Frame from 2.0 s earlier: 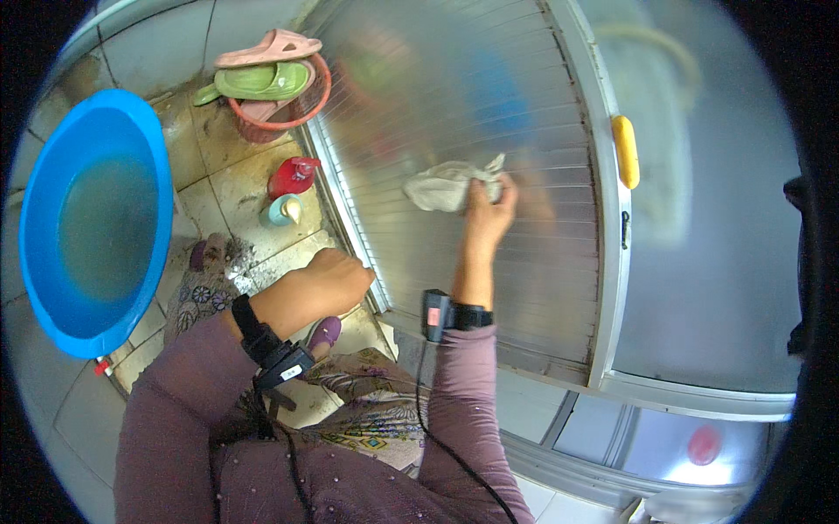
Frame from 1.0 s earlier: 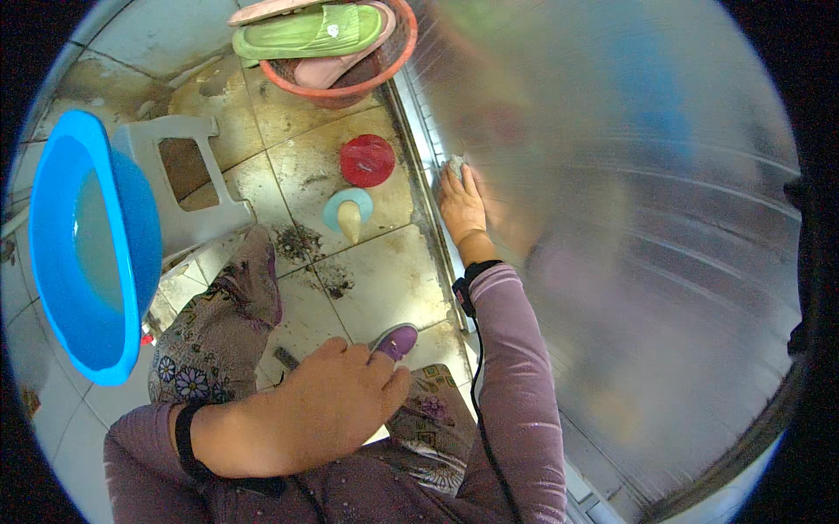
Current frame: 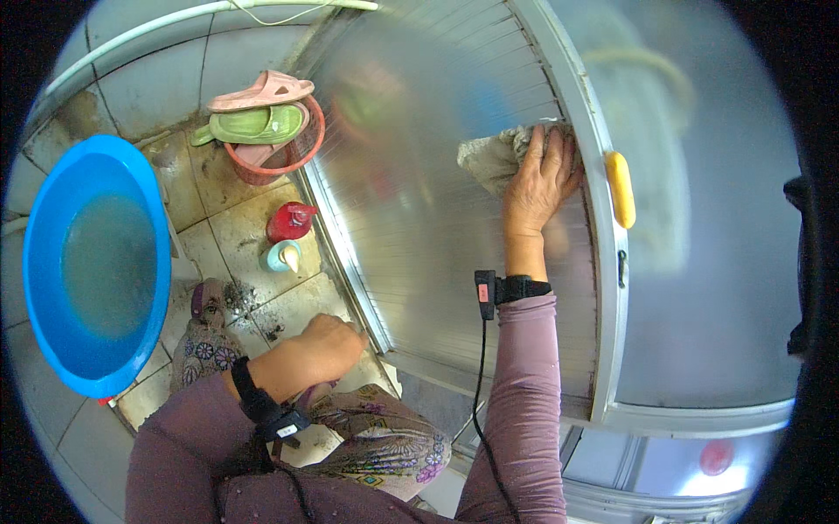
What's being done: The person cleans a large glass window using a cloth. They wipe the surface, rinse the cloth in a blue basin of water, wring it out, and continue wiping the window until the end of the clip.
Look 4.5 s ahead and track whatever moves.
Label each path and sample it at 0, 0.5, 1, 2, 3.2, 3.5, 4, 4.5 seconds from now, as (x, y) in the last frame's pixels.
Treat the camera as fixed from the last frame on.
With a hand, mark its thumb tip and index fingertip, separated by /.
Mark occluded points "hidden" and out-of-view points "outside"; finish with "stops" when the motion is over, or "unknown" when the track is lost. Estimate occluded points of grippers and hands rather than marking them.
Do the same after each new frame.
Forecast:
grey-white cleaning cloth: (501, 157) (415, 142) (443, 89) (349, 266) (328, 203) (340, 245) (433, 193) (540, 262)
left hand: (351, 349)/(351, 345) (351, 349)/(353, 343) (350, 362)/(353, 350) (328, 360)/(333, 342) (333, 357)/(340, 332) (336, 361)/(343, 338) (342, 346)/(342, 326) (338, 343)/(338, 324)
right hand: (526, 160)/(534, 124) (418, 159)/(412, 133) (459, 93)/(459, 64) (350, 279)/(347, 268) (325, 222)/(325, 218) (341, 264)/(340, 259) (443, 219)/(444, 207) (550, 259)/(567, 234)

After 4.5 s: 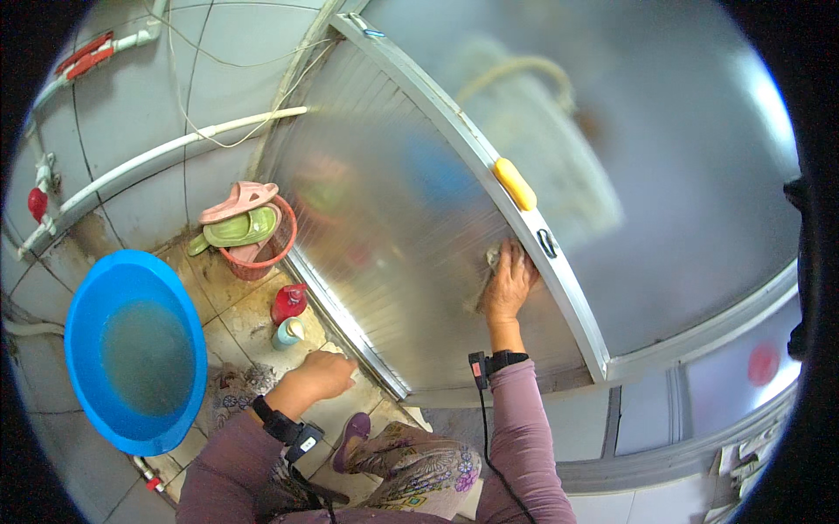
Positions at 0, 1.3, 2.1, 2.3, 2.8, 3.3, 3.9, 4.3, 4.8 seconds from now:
grey-white cleaning cloth: (492, 269) (467, 247) (408, 250) (456, 297) (569, 339) (552, 346) (695, 337) (634, 330) (595, 356)
left hand: (351, 384)/(347, 370) (349, 387)/(346, 373) (358, 384)/(354, 371) (355, 380)/(353, 365) (346, 397)/(346, 387) (370, 428)/(369, 419) (385, 450)/(384, 441) (386, 448)/(382, 439) (383, 439)/(381, 429)
right hand: (500, 264)/(505, 238) (477, 246)/(476, 226) (404, 268)/(400, 255) (446, 317)/(442, 306) (582, 330)/(591, 322) (576, 338)/(582, 332) (715, 334)/(727, 330) (660, 330)/(660, 329) (617, 355)/(612, 354)

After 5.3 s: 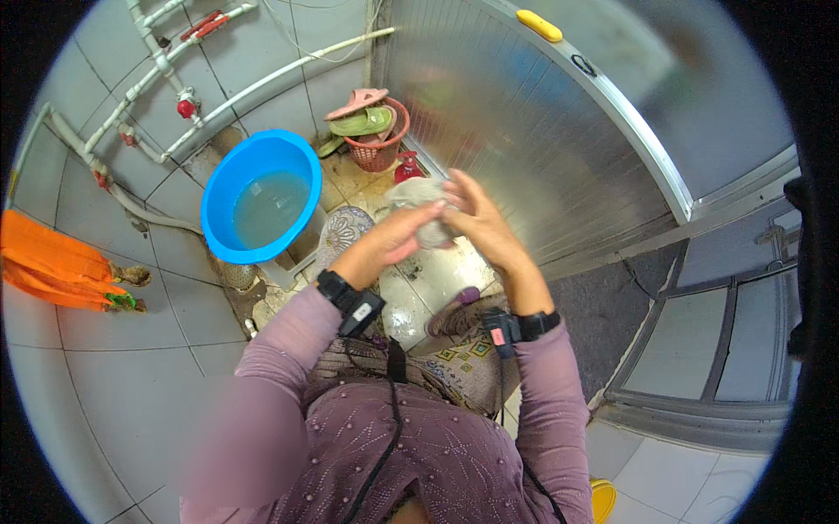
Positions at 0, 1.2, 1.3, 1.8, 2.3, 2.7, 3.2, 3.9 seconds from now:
grey-white cleaning cloth: (422, 207) (307, 150) (315, 148) (334, 109) (393, 78) (338, 112) (225, 85) (300, 70)
left hand: (436, 199)/(450, 190) (307, 139)/(320, 129) (315, 132)/(327, 123) (339, 89)/(346, 96) (401, 77)/(392, 77) (337, 99)/(339, 109) (226, 96)/(220, 86) (290, 74)/(293, 67)
right hand: (453, 203)/(461, 169) (405, 350)/(408, 351) (406, 351)/(409, 352) (388, 366)/(391, 369) (393, 346)/(397, 351) (411, 285)/(414, 282) (409, 149)/(412, 158) (398, 161)/(392, 155)

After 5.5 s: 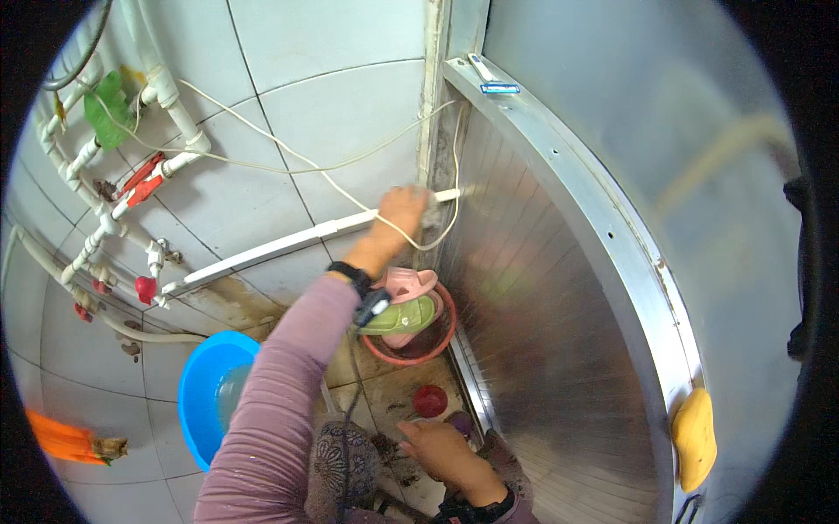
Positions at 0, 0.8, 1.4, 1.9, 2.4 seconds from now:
grey-white cleaning cloth: (426, 210) (432, 206) (414, 208) (408, 214) (448, 205)
left hand: (404, 210)/(412, 194) (415, 214)/(427, 200) (406, 216)/(418, 201) (403, 220)/(416, 207) (431, 207)/(442, 193)

